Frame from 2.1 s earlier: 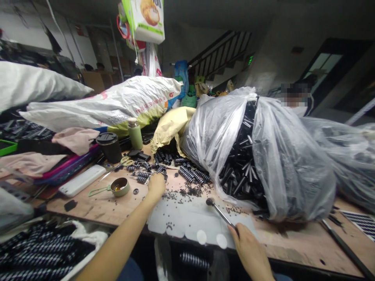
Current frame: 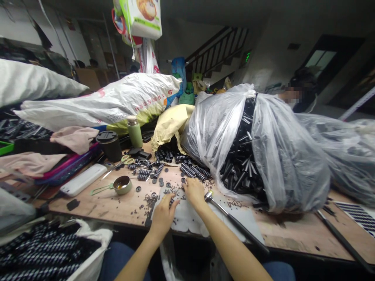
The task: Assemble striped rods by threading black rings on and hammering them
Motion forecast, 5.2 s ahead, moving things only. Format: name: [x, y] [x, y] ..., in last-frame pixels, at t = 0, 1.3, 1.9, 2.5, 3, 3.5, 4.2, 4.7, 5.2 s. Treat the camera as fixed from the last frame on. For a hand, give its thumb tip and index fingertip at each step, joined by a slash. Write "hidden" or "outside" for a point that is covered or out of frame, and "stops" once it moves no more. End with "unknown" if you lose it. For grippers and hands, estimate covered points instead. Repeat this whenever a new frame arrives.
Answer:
striped ring rod: [173, 201] [171, 204] [169, 202] [172, 198] [163, 197] [166, 195] [169, 195] [169, 195] [176, 193]
left hand: [176, 199]/[177, 195] [175, 202]/[178, 197] [173, 199]/[175, 192] [176, 195]/[178, 187] [168, 194]/[170, 189] [168, 194]/[170, 187] [171, 192]/[172, 188] [173, 193]/[174, 186] [180, 193]/[180, 188]
right hand: [183, 183]/[183, 184] [180, 189]/[181, 193] [179, 184]/[177, 190] [178, 192]/[175, 187] [172, 190]/[167, 183] [172, 190]/[167, 185] [182, 175]/[178, 176] [174, 183]/[174, 189] [196, 177]/[193, 179]

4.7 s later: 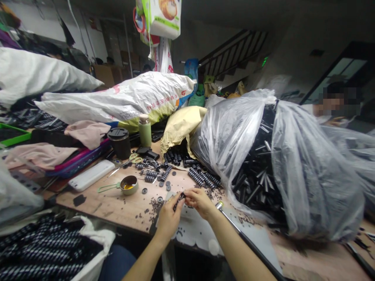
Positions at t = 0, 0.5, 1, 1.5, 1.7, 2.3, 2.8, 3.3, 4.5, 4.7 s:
hammer with black handle: [245, 237] [245, 237] [245, 237] [245, 237] [245, 237] [245, 237] [245, 237] [245, 237] [248, 251] [224, 256]
striped ring rod: [178, 202] [185, 201] [180, 205] [193, 208] [195, 209] [201, 208] [201, 217] [200, 223] [203, 223] [204, 225]
left hand: [182, 201]/[183, 193] [190, 202]/[189, 195] [186, 199]/[188, 195] [197, 209]/[198, 200] [198, 209]/[200, 202] [204, 209]/[205, 202] [206, 201]/[204, 196] [207, 204]/[208, 202] [221, 247]/[215, 219] [218, 254]/[215, 223]
right hand: [184, 191]/[183, 197] [206, 185]/[202, 186] [205, 191]/[203, 188] [201, 204]/[196, 201] [203, 206]/[197, 203] [236, 191]/[243, 173] [207, 248]/[211, 198] [202, 244]/[205, 200] [249, 259]/[244, 269] [226, 262]/[223, 272]

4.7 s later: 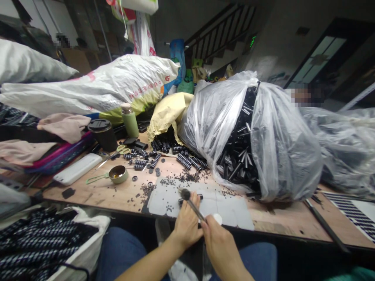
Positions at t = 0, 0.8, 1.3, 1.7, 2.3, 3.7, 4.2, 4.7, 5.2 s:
hammer with black handle: [202, 219] [225, 199] [244, 212] [244, 212] [244, 212] [235, 206] [218, 212] [231, 200] [246, 212]
striped ring rod: hidden [156, 148] [179, 177] [201, 195] [187, 198] [198, 199] [194, 201] [202, 233] hidden
black plastic strip: hidden hidden hidden [209, 193] [198, 202] hidden hidden hidden hidden
left hand: [203, 221]/[200, 198] [166, 152]/[164, 150] [176, 166]/[180, 165] [206, 198]/[204, 199] [192, 179]/[194, 177] [192, 203]/[201, 197] [206, 216]/[205, 198] [190, 172]/[190, 171] [184, 160]/[184, 157]
right hand: [205, 223]/[204, 232] [222, 192]/[223, 190] [223, 158]/[225, 160] [212, 193]/[206, 191] [195, 226]/[202, 180] [234, 211]/[234, 216] [214, 219]/[212, 228] [230, 206]/[232, 214] [224, 169]/[225, 172]

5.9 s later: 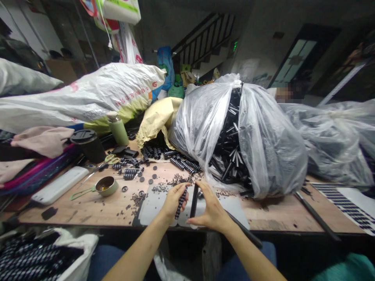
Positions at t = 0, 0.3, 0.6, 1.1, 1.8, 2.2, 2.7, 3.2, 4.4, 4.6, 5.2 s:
hammer with black handle: [233, 222] [233, 222] [233, 222] [227, 214] [200, 217] [217, 207] [228, 220] stops
striped ring rod: [181, 203] [183, 209] [186, 210] [193, 205] [186, 207] [198, 234] hidden hidden hidden hidden hidden
black plastic strip: [194, 201] [189, 207] [190, 208] hidden hidden hidden hidden hidden hidden hidden hidden
striped ring rod: hidden hidden hidden [177, 164] [177, 164] [177, 164] [177, 164] [182, 176] [185, 214] [186, 214] [189, 203]
black plastic strip: hidden hidden hidden hidden hidden hidden hidden [226, 173] [191, 213] [190, 212] hidden
left hand: [187, 186]/[190, 183] [186, 187]/[191, 187] [190, 188]/[194, 192] [189, 211]/[198, 203] [200, 221]/[199, 201] [190, 197]/[193, 192] [180, 167]/[183, 167] [187, 175]/[186, 175] [188, 191]/[194, 194] [190, 192]/[194, 198] [192, 202]/[193, 193]
right hand: [189, 220]/[195, 181] [183, 231]/[190, 186] [186, 230]/[191, 187] [211, 208]/[213, 202] [201, 218]/[199, 224] [215, 208]/[218, 218] [224, 176]/[228, 164] [220, 178]/[227, 168] [188, 236]/[193, 190] [188, 235]/[192, 191] [186, 223]/[191, 192]

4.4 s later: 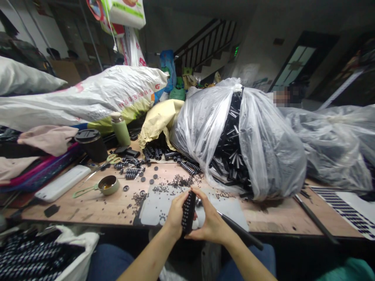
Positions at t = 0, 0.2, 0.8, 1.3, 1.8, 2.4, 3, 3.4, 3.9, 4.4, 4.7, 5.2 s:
hammer with black handle: [229, 222] [229, 222] [229, 222] [223, 209] [191, 218] [220, 214] [227, 218] stops
striped ring rod: [186, 213] [187, 213] [189, 203] [187, 203] [185, 206] hidden hidden hidden hidden hidden hidden hidden
striped ring rod: hidden hidden hidden hidden hidden [189, 167] [192, 184] [176, 190] [174, 195] [172, 204] [166, 196] [181, 213]
black plastic strip: hidden hidden hidden hidden hidden hidden [205, 182] [189, 205] [186, 203] [198, 222] [206, 214] [187, 213]
left hand: [189, 191]/[195, 194] [192, 192]/[195, 198] [192, 203]/[194, 193] [183, 208]/[192, 200] [195, 220]/[196, 203] [189, 170]/[192, 169] [199, 182]/[196, 184] [186, 187]/[183, 190] [188, 197]/[183, 199] [170, 209]/[171, 202] [170, 190]/[170, 186] [185, 191]/[189, 193]
right hand: [189, 235]/[194, 190] [188, 234]/[193, 191] [187, 223]/[192, 192] [218, 208]/[216, 217] [187, 213]/[188, 218] [217, 191]/[218, 194] [208, 191]/[208, 194] [196, 203]/[196, 201] [182, 227]/[185, 195] [194, 243]/[196, 206] [201, 228]/[205, 201] [181, 242]/[187, 189]

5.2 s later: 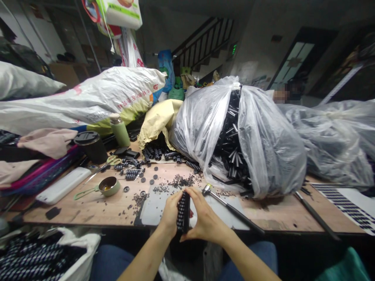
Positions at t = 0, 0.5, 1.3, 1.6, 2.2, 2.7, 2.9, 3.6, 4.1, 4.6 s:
hammer with black handle: [232, 210] [232, 210] [225, 229] [222, 227] [225, 228] [204, 227] [222, 211] [225, 214] stops
striped ring rod: [181, 212] [185, 214] [191, 205] [192, 205] [193, 205] [189, 206] [202, 217] hidden hidden hidden
striped ring rod: hidden hidden hidden hidden hidden hidden hidden [171, 161] [177, 186] [173, 189]
black plastic strip: hidden hidden hidden hidden hidden hidden hidden hidden [234, 177] [205, 212]
left hand: [184, 191]/[189, 193] [188, 190]/[191, 196] [189, 210]/[196, 202] [190, 209]/[196, 201] [190, 210]/[196, 202] [202, 216]/[200, 200] [197, 209]/[199, 205] [167, 166]/[170, 165] [177, 190]/[177, 182] [198, 200]/[196, 205]
right hand: [182, 242]/[187, 189] [183, 234]/[187, 191] [220, 220]/[227, 224] [217, 223]/[222, 225] [230, 226]/[229, 233] [208, 232]/[207, 235] [222, 215]/[223, 221] [233, 173]/[230, 173] [230, 177]/[229, 174] [197, 211]/[200, 186]

